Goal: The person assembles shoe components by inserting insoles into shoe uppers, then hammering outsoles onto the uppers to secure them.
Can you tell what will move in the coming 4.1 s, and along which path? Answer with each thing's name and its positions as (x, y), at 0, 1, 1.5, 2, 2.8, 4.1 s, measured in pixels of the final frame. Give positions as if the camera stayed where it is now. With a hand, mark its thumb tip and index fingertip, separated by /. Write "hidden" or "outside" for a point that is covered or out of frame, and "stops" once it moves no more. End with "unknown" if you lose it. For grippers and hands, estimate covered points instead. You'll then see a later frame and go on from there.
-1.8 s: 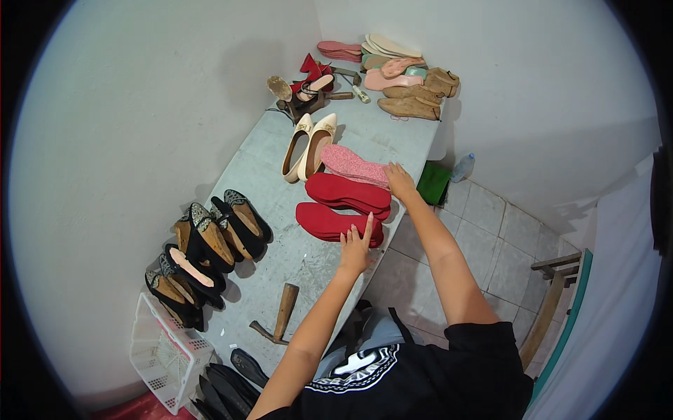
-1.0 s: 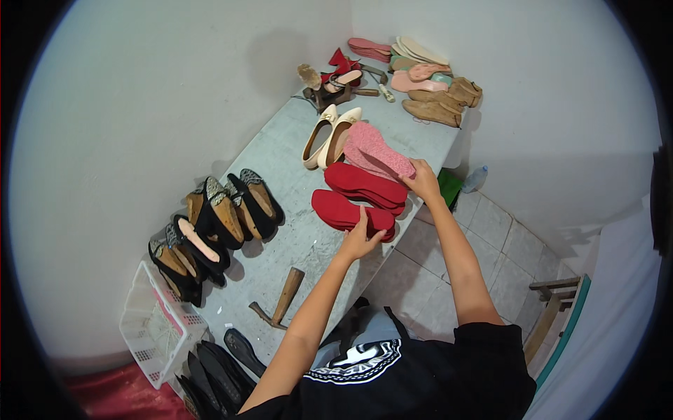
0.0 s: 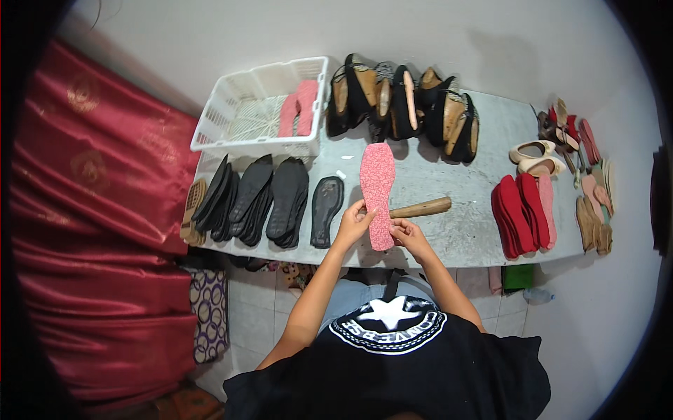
pink patterned insole: (377, 195) (367, 209) (379, 196) (398, 166) (332, 202) (328, 201)
black outsole: (326, 210) (327, 208) (336, 198) (321, 191) (293, 158) hidden
left hand: (376, 210)/(376, 200) (329, 232)/(312, 215) (334, 212)/(327, 199) (277, 187)/(324, 162) (285, 215)/(321, 174) (284, 213)/(315, 173)
right hand: (390, 228)/(387, 224) (378, 240)/(376, 236) (386, 230)/(382, 225) (396, 227)/(402, 205) (355, 258)/(372, 216) (352, 257)/(366, 216)

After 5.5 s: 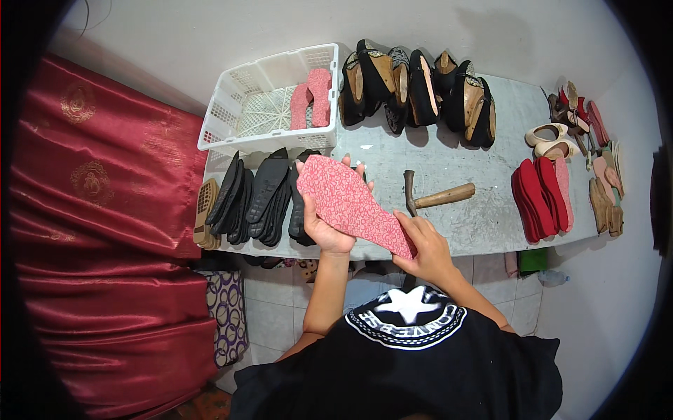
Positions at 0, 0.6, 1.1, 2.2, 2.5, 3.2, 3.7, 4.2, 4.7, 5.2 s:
pink patterned insole: (353, 207) (351, 213) (371, 184) (309, 179) (312, 171) (303, 184) (315, 186) (310, 192) (316, 193) (334, 184)
black outsole: hidden hidden (362, 201) (371, 213) (365, 209) (361, 212) (362, 220) (358, 226) (362, 229) (368, 216)
wooden-handled hammer: (435, 198) (435, 198) (435, 198) (435, 198) (435, 198) (435, 198) (435, 198) (437, 198) (443, 194) (427, 250)
left hand: (303, 194)/(318, 161) (301, 191)/(303, 167) (318, 182)/(309, 158) (328, 183)/(323, 179) (302, 184)/(319, 156) (352, 236)/(314, 158) (307, 199)/(323, 170) (303, 209)/(319, 176) (303, 210)/(327, 177) (320, 199)/(344, 169)
right hand: (397, 257)/(397, 213) (396, 262)/(393, 218) (407, 250)/(382, 241) (425, 243)/(379, 258) (423, 245)/(381, 260) (424, 246)/(381, 264) (405, 230)/(377, 247) (426, 210)/(417, 198) (424, 185)/(427, 176) (405, 253)/(409, 233)

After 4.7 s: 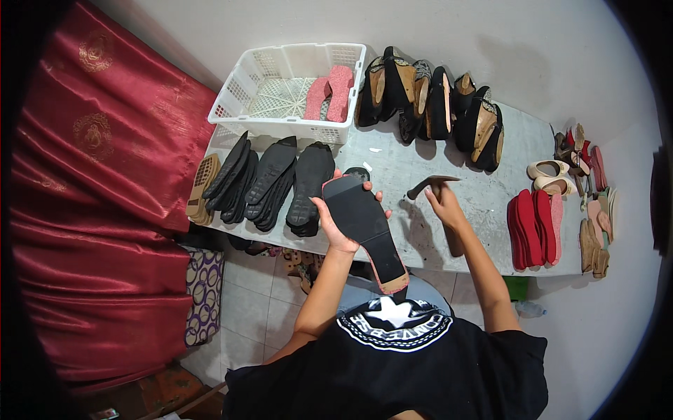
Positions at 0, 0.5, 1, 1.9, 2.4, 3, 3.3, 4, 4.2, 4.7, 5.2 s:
pink patterned insole: (327, 184) (346, 178) (343, 182) (347, 180) (352, 179) (365, 178) (361, 177) (362, 176) (364, 177) (356, 179) (351, 182)
black outsole: (365, 227) (374, 215) (371, 216) (376, 213) (377, 224) (386, 226) (384, 224) (385, 225) (384, 225) (378, 229) (373, 228)
wooden-handled hammer: (445, 208) (430, 255) (426, 265) (417, 256) (418, 241) (429, 217) (434, 219) (439, 244) (435, 252) (436, 269) (427, 281)
left hand: (311, 198)/(340, 170) (329, 190)/(358, 166) (329, 194)/(360, 168) (332, 195)/(366, 167) (334, 191)/(370, 167) (351, 185)/(380, 169) (346, 184)/(377, 167) (348, 183)/(381, 167) (351, 183)/(381, 168) (344, 186)/(373, 171) (340, 188)/(368, 173)
right hand: (427, 196)/(431, 188) (405, 257)/(413, 237) (397, 267)/(406, 247) (389, 258)/(400, 237) (391, 240)/(402, 222) (401, 210)/(412, 195) (406, 210)/(416, 197) (418, 240)/(430, 226) (415, 251)/(424, 237) (417, 271)/(424, 257) (405, 281)/(412, 268)

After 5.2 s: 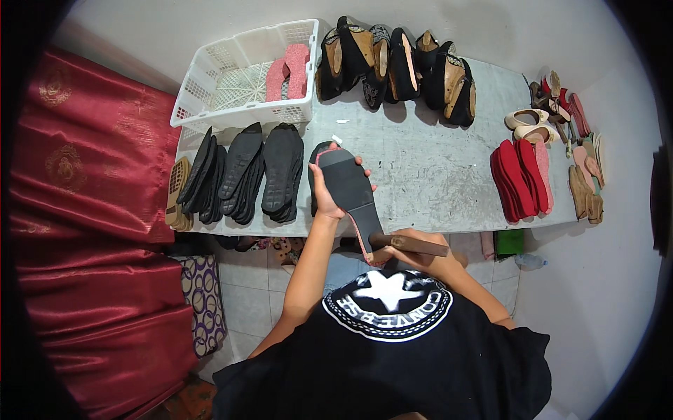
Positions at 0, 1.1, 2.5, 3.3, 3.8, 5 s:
pink patterned insole: (320, 156) (319, 158) (320, 155) (321, 159) (349, 169) (344, 172)
wooden-handled hammer: (414, 247) (412, 247) (382, 185) (406, 176) (424, 182) (402, 212)
left hand: (309, 164)/(336, 145) (309, 164)/(337, 145) (307, 162)/(335, 143) (341, 161)/(368, 146) (333, 150)/(337, 145) (299, 157)/(344, 134)
right hand: (393, 250)/(398, 235) (389, 253)/(393, 237) (350, 188)/(357, 173) (381, 165)/(384, 164) (419, 158)/(419, 159) (379, 215)/(387, 194)

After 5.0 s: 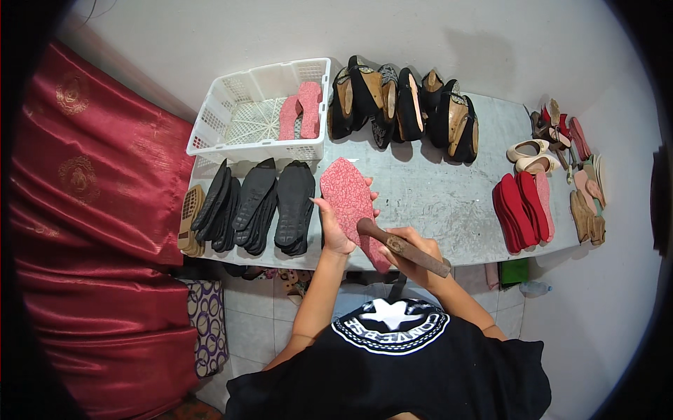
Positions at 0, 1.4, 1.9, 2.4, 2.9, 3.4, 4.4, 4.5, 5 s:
pink patterned insole: (354, 212) (372, 227) (364, 216) (360, 204) (348, 224) stops
wooden-handled hammer: (407, 250) (415, 214) (413, 230) (412, 238) (392, 247) (387, 256) (398, 251) (402, 253) (398, 261)
left hand: (313, 198)/(354, 176) (332, 195)/(373, 183) (322, 189)/(367, 175) (333, 193)/(354, 176) (330, 212)/(345, 205) stops
right hand: (386, 253)/(393, 234) (393, 219)/(405, 199) (390, 233)/(404, 213) (392, 237)/(401, 226) (374, 248)/(381, 241) (364, 255)/(372, 246) (375, 246)/(382, 240) (377, 254)/(385, 246) (372, 261)/(379, 251)

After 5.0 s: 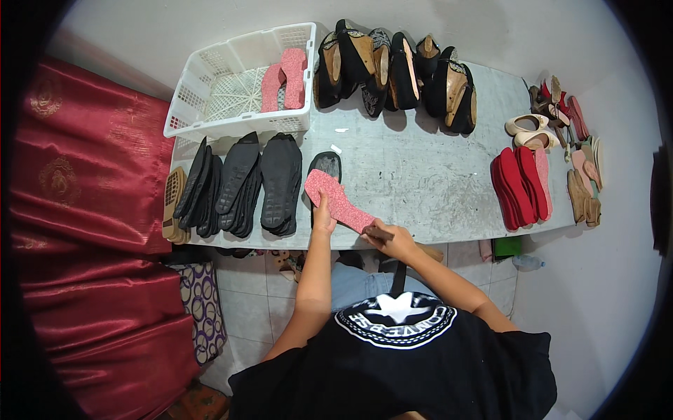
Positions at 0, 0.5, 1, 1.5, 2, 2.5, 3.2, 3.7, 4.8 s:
pink patterned insole: (339, 204) (340, 203) (342, 204) (342, 203) (328, 166) (288, 128) (264, 86) (272, 99) (272, 107)
wooden-handled hammer: (393, 239) (388, 225) (406, 184) (408, 189) stops
left hand: (319, 188)/(333, 180) (319, 188)/(331, 181) (321, 188)/(334, 181) (319, 183)/(334, 176) (302, 144)/(320, 134) (286, 131)/(271, 114) (259, 82)/(251, 71) (267, 96)/(263, 85) (273, 102)/(265, 94)
right hand: (365, 239)/(372, 228) (362, 221)/(369, 215) (387, 184)/(382, 170) (394, 199)/(382, 187) (350, 187)/(346, 183) (309, 151)/(307, 147) (293, 118)/(289, 103) (291, 121)/(286, 109) (290, 122)/(285, 112)

